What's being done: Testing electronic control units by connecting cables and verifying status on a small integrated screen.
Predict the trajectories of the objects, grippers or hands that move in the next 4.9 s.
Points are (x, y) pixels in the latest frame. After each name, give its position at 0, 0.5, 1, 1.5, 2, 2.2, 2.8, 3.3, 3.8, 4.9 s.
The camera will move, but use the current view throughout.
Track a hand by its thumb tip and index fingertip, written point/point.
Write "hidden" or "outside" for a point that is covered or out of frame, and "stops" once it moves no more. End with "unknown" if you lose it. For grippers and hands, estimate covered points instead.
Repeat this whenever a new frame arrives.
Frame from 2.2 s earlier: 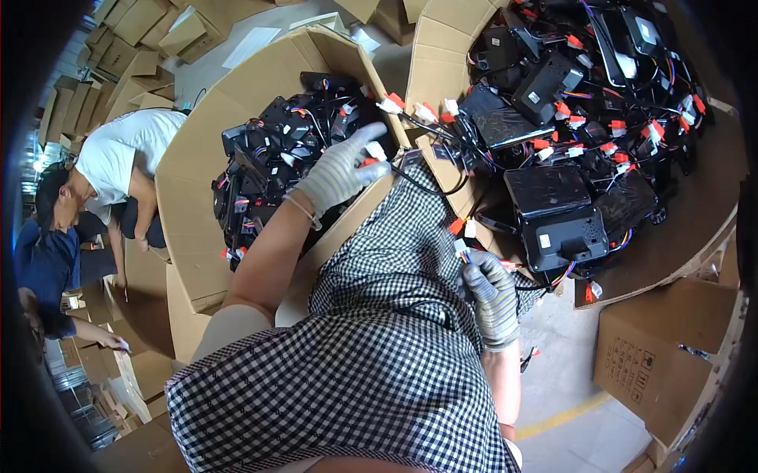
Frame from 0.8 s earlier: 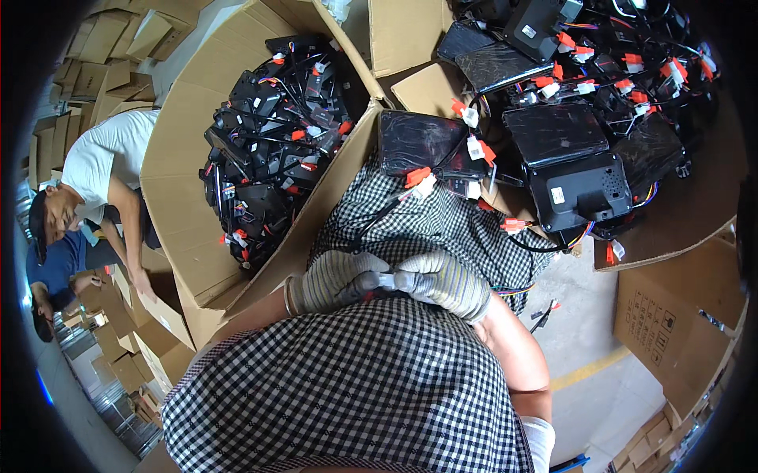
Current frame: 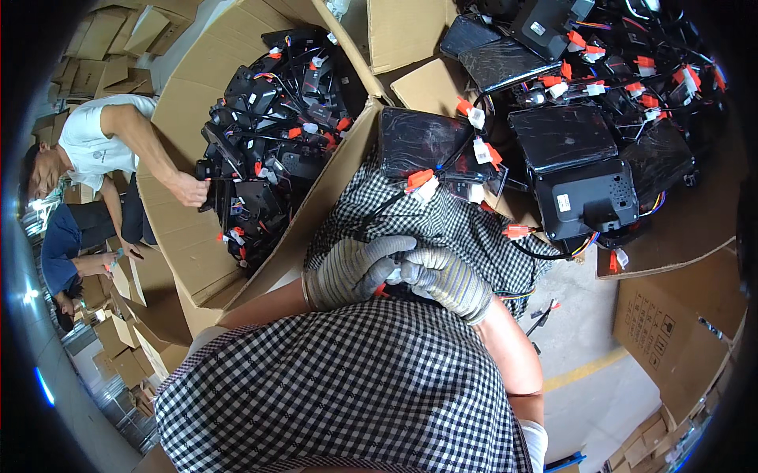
test cable with white plug: (397, 274) (396, 270) (427, 191) (432, 258) (456, 222) (427, 242) (381, 272) (429, 229) (416, 160) (469, 249)
black display unit with wires: (431, 144) (436, 142) (426, 138) (441, 154) (439, 151) (440, 153) (420, 195) (418, 192) (408, 190) hidden
black display unit with wires: (507, 65) (507, 65) (502, 63) (469, 84) (469, 85) (471, 86) (459, 129) (465, 114) (458, 93) (459, 129)
black display unit with wires: hidden hidden hidden hidden hidden hidden (497, 77) (497, 77) (497, 92) (491, 129)
left hand: (394, 267)/(408, 240) (406, 291)/(417, 238) (378, 247)/(388, 233) (415, 253)/(430, 211) (410, 237)/(413, 219) (411, 239)/(414, 221) (374, 264)/(370, 265) (365, 248)/(367, 230) (220, 190)/(275, 188) (417, 246)/(430, 216)
right hand: (409, 271)/(395, 277) (408, 269)/(404, 281) (429, 198)/(434, 190) (438, 267)/(428, 255) (461, 233)/(456, 224) (461, 250)/(447, 225) (396, 275)/(400, 267) (436, 240)/(445, 240) (421, 159)/(429, 162) (483, 256)/(467, 267)

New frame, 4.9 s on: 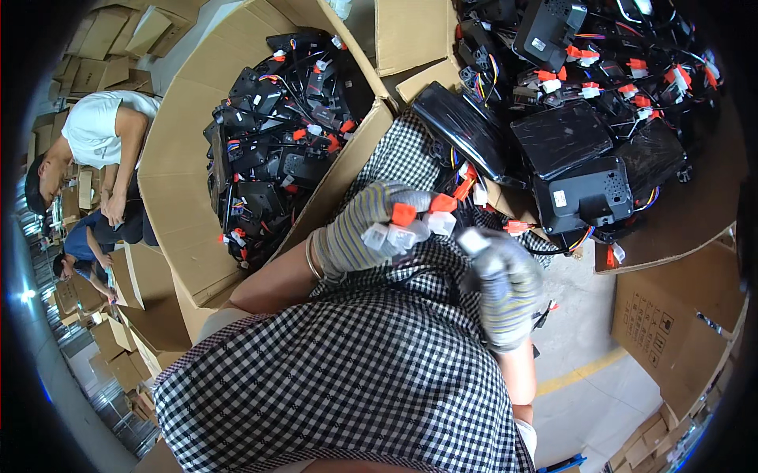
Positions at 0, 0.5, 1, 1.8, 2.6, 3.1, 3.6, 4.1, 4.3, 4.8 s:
test cable with white plug: (473, 242) (437, 250) (389, 283) (471, 198) (487, 268) (460, 227) (448, 251) (395, 278) (392, 272) (374, 265)
black display unit with wires: (462, 128) (457, 128) (418, 171) (443, 205) hidden hidden hidden (441, 206) (440, 208) (434, 209)
black display unit with wires: (491, 128) (488, 121) (472, 142) (451, 127) (362, 178) (356, 181) (351, 188) (351, 188) (350, 187) (342, 194)
black display unit with wires: hidden hidden hidden hidden (466, 110) (468, 111) (463, 107) (424, 117) (418, 120) (397, 132)
left hand: (421, 242)/(433, 212) (401, 249)/(415, 225) (375, 288)/(376, 273) (201, 238)/(237, 244) (436, 249)/(458, 213) (419, 231)/(424, 197) (421, 241)/(434, 211) (381, 283)/(394, 259) (378, 279)/(382, 257) (364, 266)/(378, 261)
right hand: (486, 248)/(470, 261) (442, 253)/(437, 266) (395, 284)/(395, 283) (468, 191)/(476, 191) (494, 273)/(468, 272) (473, 235)/(460, 251) (469, 240)/(447, 260) (410, 286)/(398, 287) (398, 273)/(391, 283) (390, 268)/(391, 275)

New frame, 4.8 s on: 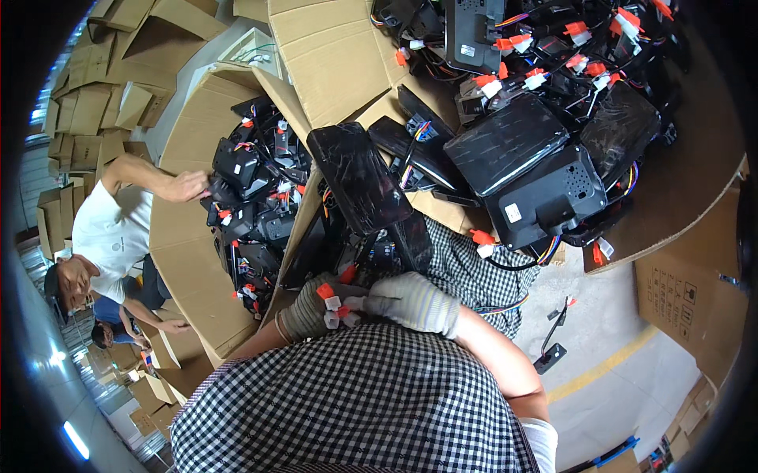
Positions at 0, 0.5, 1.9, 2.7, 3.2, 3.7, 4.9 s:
test cable with white plug: (353, 304) (356, 266) (379, 267) (385, 287) (366, 304) (424, 271) (420, 175)
black display unit with wires: (359, 175) (368, 168) (372, 161) (373, 159) (361, 234) (358, 225) hidden
black display unit with wires: (417, 156) (417, 154) (410, 148) (410, 149) (404, 173) (404, 169) hidden
left hand: (351, 304)/(365, 297) (343, 318)/(357, 304) (332, 236)/(356, 253) (374, 293)/(377, 263) (352, 301)/(360, 293) (265, 275)/(278, 264) (357, 232)/(353, 190)
right hand: (366, 305)/(372, 310) (370, 269)/(368, 267) (388, 275)/(387, 285) (393, 285)/(388, 295) (376, 303)/(370, 305) (452, 290)/(427, 286) (435, 189)/(444, 186)

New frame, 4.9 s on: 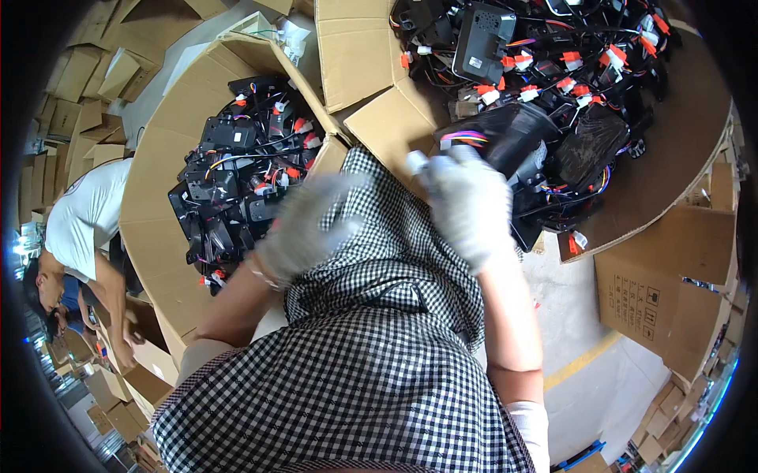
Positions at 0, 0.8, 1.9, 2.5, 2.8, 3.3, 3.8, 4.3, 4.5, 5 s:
test cable with white plug: (417, 162) (464, 251) (410, 290) (407, 294) (412, 293) (476, 234) (481, 237) (489, 241) (470, 248) (457, 252)
black display unit with wires: (497, 136) (406, 135) (418, 136) (410, 139) (408, 144) (402, 149) (406, 141) stops
black display unit with wires: (498, 158) (498, 158) (498, 158) (498, 158) (498, 158) (498, 158) (497, 163) (517, 147) (519, 152) (515, 141)
left hand: (348, 214)/(349, 171) (366, 247)/(389, 222) (383, 281)/(427, 260) (388, 294)/(412, 271) (384, 296)/(413, 271) (381, 287)/(387, 264) (402, 252)/(423, 232) (432, 222)/(447, 227) (449, 247)/(455, 233) (453, 267)/(463, 235)
right hand: (431, 176)/(438, 174) (466, 262)/(455, 263) (438, 303)/(438, 295) (424, 298)/(423, 294) (431, 295)/(423, 289) (484, 236)/(493, 230) (445, 265)/(450, 256) (499, 253)/(493, 267) (484, 251)/(476, 271) (504, 189)/(518, 181)

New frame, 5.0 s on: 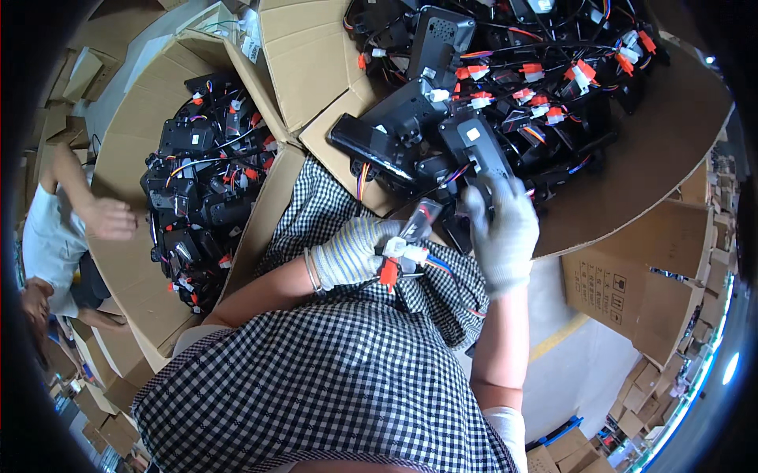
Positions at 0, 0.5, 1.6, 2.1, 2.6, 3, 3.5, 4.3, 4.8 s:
test cable with white plug: (417, 254) (409, 317) (490, 155) (438, 255) (460, 241) (406, 273) (401, 287) (378, 245) (385, 232)
black display unit with wires: (370, 148) (369, 151) hidden hidden hidden hidden hidden (346, 116) (369, 125)
black display unit with wires: (476, 151) (491, 150) (392, 151) (381, 145) (365, 139) (362, 135) (364, 131) hidden hidden
black display unit with wires: hidden hidden (456, 182) (453, 182) (431, 176) (429, 174) (431, 169) (378, 168) (409, 183)
left hand: (413, 268)/(422, 239) (403, 302)/(435, 285) (382, 236)/(393, 211) (411, 234)/(415, 202) (371, 229)/(395, 219) (377, 262)/(390, 250) (388, 299)/(408, 273) (361, 254)/(377, 234) (393, 225)/(410, 201)
right hand: (463, 197)/(477, 189) (496, 183)/(492, 156) (495, 158)/(503, 161) (440, 269)/(453, 271) (461, 257)/(447, 261) (426, 282)/(426, 275) (458, 189)/(453, 168) (431, 214)/(434, 195) (529, 151)/(538, 141)

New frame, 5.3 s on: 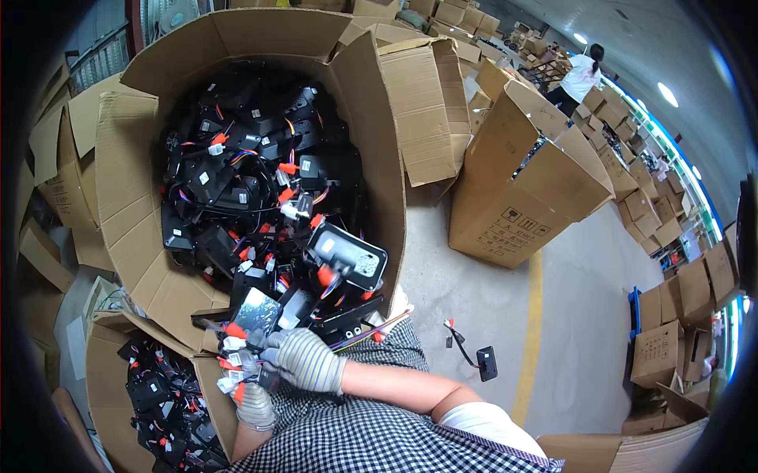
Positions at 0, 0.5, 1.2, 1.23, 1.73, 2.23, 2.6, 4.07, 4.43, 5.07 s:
test cable with white plug: (268, 354) (285, 354) (296, 362) (296, 363) (297, 375) (302, 412) (317, 407) (277, 329) (295, 331) (276, 357)
black display unit with wires: (253, 317) (255, 321) (248, 330) (247, 331) (248, 329) (248, 332) (237, 339) (236, 318) (231, 324) (222, 335)
black display unit with wires: (347, 254) (324, 288) (317, 291) (314, 292) (311, 305) (303, 316) (275, 309) (285, 303) (280, 311) (271, 326)
left hand: (251, 362)/(255, 349) (248, 359)/(248, 346) (277, 374)/(272, 362) (277, 377)/(275, 364) (273, 381)/(288, 379) (293, 405)/(293, 398) (302, 400)/(310, 390) (282, 343)/(282, 332) (260, 360)/(252, 335) (257, 367)/(251, 345)
right hand: (273, 365)/(274, 360) (297, 357)/(291, 362) (308, 365)/(311, 367) (308, 367)/(311, 369) (318, 317)/(316, 306) (329, 304)/(321, 302) (297, 322)/(280, 308) (290, 340)/(273, 311) (306, 352)/(295, 336) (285, 350)/(292, 369)

